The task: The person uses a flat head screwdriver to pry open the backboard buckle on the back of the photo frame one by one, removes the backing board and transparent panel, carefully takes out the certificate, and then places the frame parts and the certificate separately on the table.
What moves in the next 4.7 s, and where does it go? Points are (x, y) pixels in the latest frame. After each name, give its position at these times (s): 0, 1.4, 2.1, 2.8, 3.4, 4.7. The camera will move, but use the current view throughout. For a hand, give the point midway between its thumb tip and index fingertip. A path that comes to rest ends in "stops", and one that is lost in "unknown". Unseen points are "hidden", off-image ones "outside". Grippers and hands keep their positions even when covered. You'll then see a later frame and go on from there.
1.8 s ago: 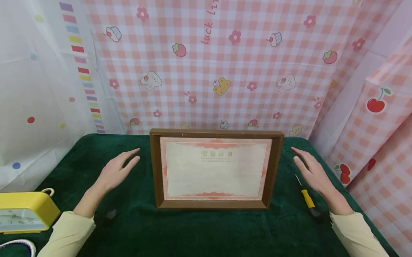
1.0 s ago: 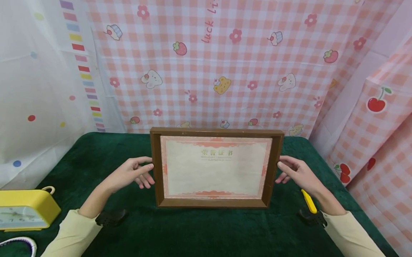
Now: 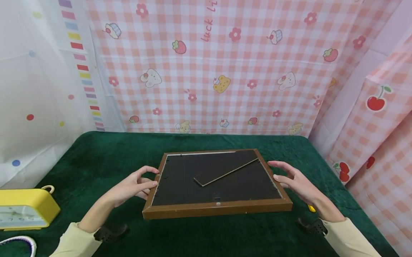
brown wooden photo frame: (214, 180) (215, 188) stops
left hand: (159, 175) (167, 181) (165, 207) (163, 200) (163, 183) (179, 168)
right hand: (268, 167) (261, 177) (251, 154) (255, 155) (259, 170) (251, 194)

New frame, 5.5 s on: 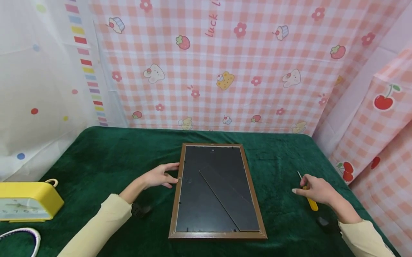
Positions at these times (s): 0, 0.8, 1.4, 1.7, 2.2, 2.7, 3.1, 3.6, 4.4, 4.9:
yellow-handled screwdriver: (309, 197) (309, 191) (290, 172) (269, 158) (234, 143) (216, 147) (207, 155) (206, 156) (204, 155) (201, 152)
left hand: (179, 170) (179, 170) (179, 170) (180, 170) (180, 174) (180, 185) stops
right hand: (291, 187) (303, 191) (292, 159) (273, 148) (241, 134) (222, 139) (214, 148) (212, 151) (209, 150) (204, 146)

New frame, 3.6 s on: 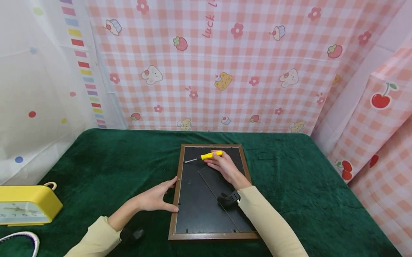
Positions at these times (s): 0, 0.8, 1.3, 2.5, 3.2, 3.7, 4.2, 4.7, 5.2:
yellow-handled screwdriver: (205, 157) (203, 156) (200, 153) (188, 144) (195, 150) (193, 149) (184, 147) (188, 148) (213, 149)
right hand: (211, 151) (208, 150) (203, 147) (186, 140) (195, 144) (191, 145) (181, 144) (184, 145) (213, 144)

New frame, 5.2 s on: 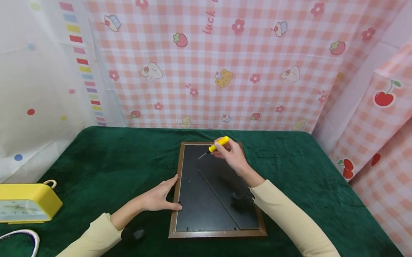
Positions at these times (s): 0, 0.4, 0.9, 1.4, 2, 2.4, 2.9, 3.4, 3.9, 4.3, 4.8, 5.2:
yellow-handled screwdriver: (214, 148) (216, 166) (204, 186) (203, 195) (203, 197) (202, 197) (198, 193) (190, 188) (184, 185) (177, 183) (184, 181) (187, 181)
left hand: (181, 187) (176, 206) (175, 228) (175, 222) (175, 218) stops
right hand: (213, 143) (216, 159) (206, 178) (207, 188) (207, 189) (204, 191) (198, 187) (187, 184) (179, 182) (174, 181) (181, 179) (184, 179)

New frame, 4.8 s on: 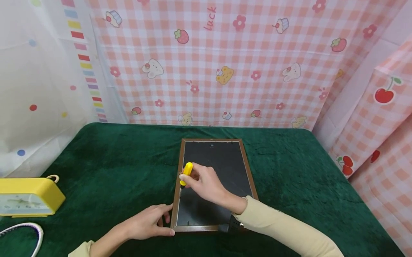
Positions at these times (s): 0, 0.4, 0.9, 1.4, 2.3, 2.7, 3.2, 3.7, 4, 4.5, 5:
yellow-handled screwdriver: (185, 177) (188, 177) (187, 180) (191, 172) (243, 176) (255, 182) (255, 185) (261, 190) (267, 201) (271, 196) (280, 173)
left hand: (176, 213) (176, 213) (176, 213) (176, 213) (175, 197) (181, 163) (185, 141) (183, 141) (175, 141) (173, 145) (166, 164)
right hand: (182, 175) (184, 175) (184, 177) (187, 172) (242, 166) (254, 174) (255, 176) (259, 180) (262, 187) (267, 184) (278, 164)

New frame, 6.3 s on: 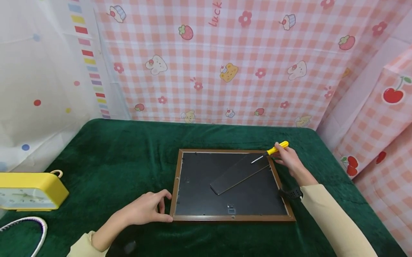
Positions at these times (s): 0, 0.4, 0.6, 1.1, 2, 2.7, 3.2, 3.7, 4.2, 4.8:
yellow-handled screwdriver: (271, 151) (259, 148) (248, 146) (224, 149) (204, 154) (202, 153) (201, 153) (194, 146) (186, 142) (187, 140)
left hand: (173, 205) (175, 189) (177, 184) (178, 181) stops
right hand: (271, 144) (260, 141) (250, 139) (229, 142) (209, 148) (206, 147) (204, 147) (193, 142) (184, 138) (184, 138)

